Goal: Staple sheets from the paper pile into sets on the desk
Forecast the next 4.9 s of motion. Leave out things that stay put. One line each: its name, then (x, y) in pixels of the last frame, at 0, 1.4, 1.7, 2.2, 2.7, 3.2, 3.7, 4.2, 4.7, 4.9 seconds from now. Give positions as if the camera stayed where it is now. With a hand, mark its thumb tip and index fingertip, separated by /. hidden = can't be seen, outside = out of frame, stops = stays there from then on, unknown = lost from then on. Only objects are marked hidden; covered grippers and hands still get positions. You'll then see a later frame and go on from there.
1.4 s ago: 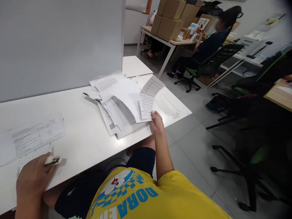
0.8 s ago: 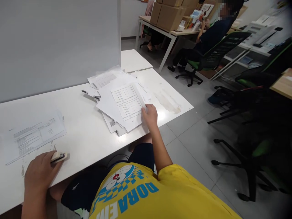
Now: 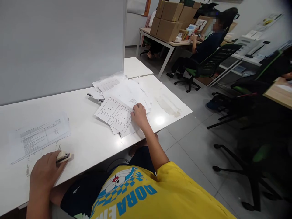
small cream stapler: (63, 158) (62, 166) (67, 164) (63, 160) (64, 160) (72, 161) (74, 163) (65, 166) (58, 168) (50, 166)
sheets printed with grid tables: (114, 114) (86, 134) (88, 137) (99, 133) (97, 155) (103, 150) (102, 150) (86, 124) (45, 138) (43, 136)
left hand: (66, 157)/(60, 153) (63, 163)/(57, 161) (66, 163)/(66, 158) (65, 160)/(63, 154) (68, 161)/(66, 155) (69, 162)/(74, 158) (68, 164)/(74, 162) (68, 164)/(63, 162) (57, 164)/(53, 162) (56, 162)/(50, 162)
right hand: (134, 112)/(132, 111) (105, 125)/(100, 125) (103, 133)/(106, 119) (111, 130)/(110, 129) (109, 143)/(107, 140) (109, 139)/(106, 136) (107, 139)/(102, 134) (100, 122)/(97, 115) (58, 131)/(63, 119) (65, 130)/(68, 119)

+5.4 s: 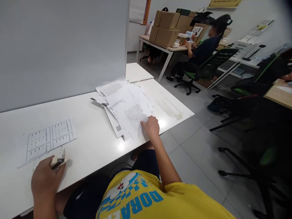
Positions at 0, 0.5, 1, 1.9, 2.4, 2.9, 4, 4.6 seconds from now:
small cream stapler: (58, 161) (56, 162) (58, 161) (60, 167) (73, 141) (75, 143) (69, 149) (76, 147)
sheets with dense paragraph text: (136, 117) (128, 119) (130, 119) (86, 133) (84, 128) (86, 126) (107, 150) (105, 147)
left hand: (64, 161)/(56, 149) (65, 157)/(53, 157) (65, 158)/(57, 159) (67, 163)/(60, 161) (81, 142)/(77, 137) (82, 143)/(79, 137) (78, 148)/(72, 139) (79, 148)/(80, 141)
right hand: (143, 120)/(147, 118) (138, 118)/(142, 116) (140, 121)/(143, 119) (103, 127)/(102, 125) (96, 123)/(100, 119) (107, 124)/(109, 117) (126, 133)/(124, 131) (123, 133)/(120, 132)

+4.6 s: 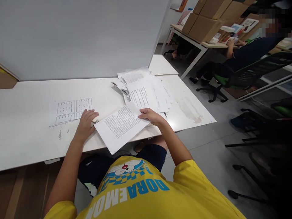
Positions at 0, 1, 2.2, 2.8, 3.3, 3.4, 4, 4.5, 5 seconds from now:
small cream stapler: (95, 120) (100, 122) (93, 122) (112, 132) (108, 128) (108, 128) (108, 126) (104, 124) (103, 125)
sheets with dense paragraph text: (121, 125) (124, 123) (77, 108) (77, 105) stops
sheets with spaced text lines: (142, 96) (142, 96) (142, 96) (146, 101) (160, 109) (162, 109) (144, 111) (130, 103) (124, 108)
sheet with faint printed form: hidden hidden hidden hidden hidden hidden (134, 123) (126, 99) (126, 99)
left hand: (97, 122)/(99, 116) (98, 123)/(104, 117) (93, 123)/(92, 115) (108, 129)/(114, 128) (106, 125)/(111, 124) (106, 125)/(112, 123) (107, 123)/(111, 121) (106, 121)/(106, 120) (106, 122)/(105, 119)
right hand: (138, 118)/(135, 117) (137, 116)/(135, 114) (94, 105)/(100, 97) (157, 106)/(161, 104) (176, 112)/(174, 109) (179, 112)/(178, 110) (160, 110)/(158, 105) (137, 116)/(143, 104) (139, 115)/(136, 113)

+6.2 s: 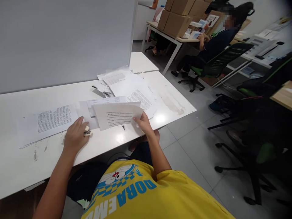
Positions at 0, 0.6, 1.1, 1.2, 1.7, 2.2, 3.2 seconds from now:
small cream stapler: (87, 131) (90, 134) (90, 137) (94, 136) (89, 137) (84, 129) (91, 133)
sheets with spaced text lines: (117, 115) (107, 119) (105, 118) (108, 117) (110, 117) (116, 131) (119, 134)
left hand: (87, 131)/(89, 124) (95, 133)/(94, 128) (96, 133)/(94, 128) (96, 134)/(96, 130) (94, 133)/(93, 129) (88, 129)/(85, 123) (90, 133)/(95, 129)
right hand: (133, 117)/(133, 110) (126, 118)/(126, 111) (126, 117)/(126, 111) (126, 116)/(128, 110) (129, 118)/(126, 113) (133, 127)/(129, 122) (135, 122)/(130, 119)

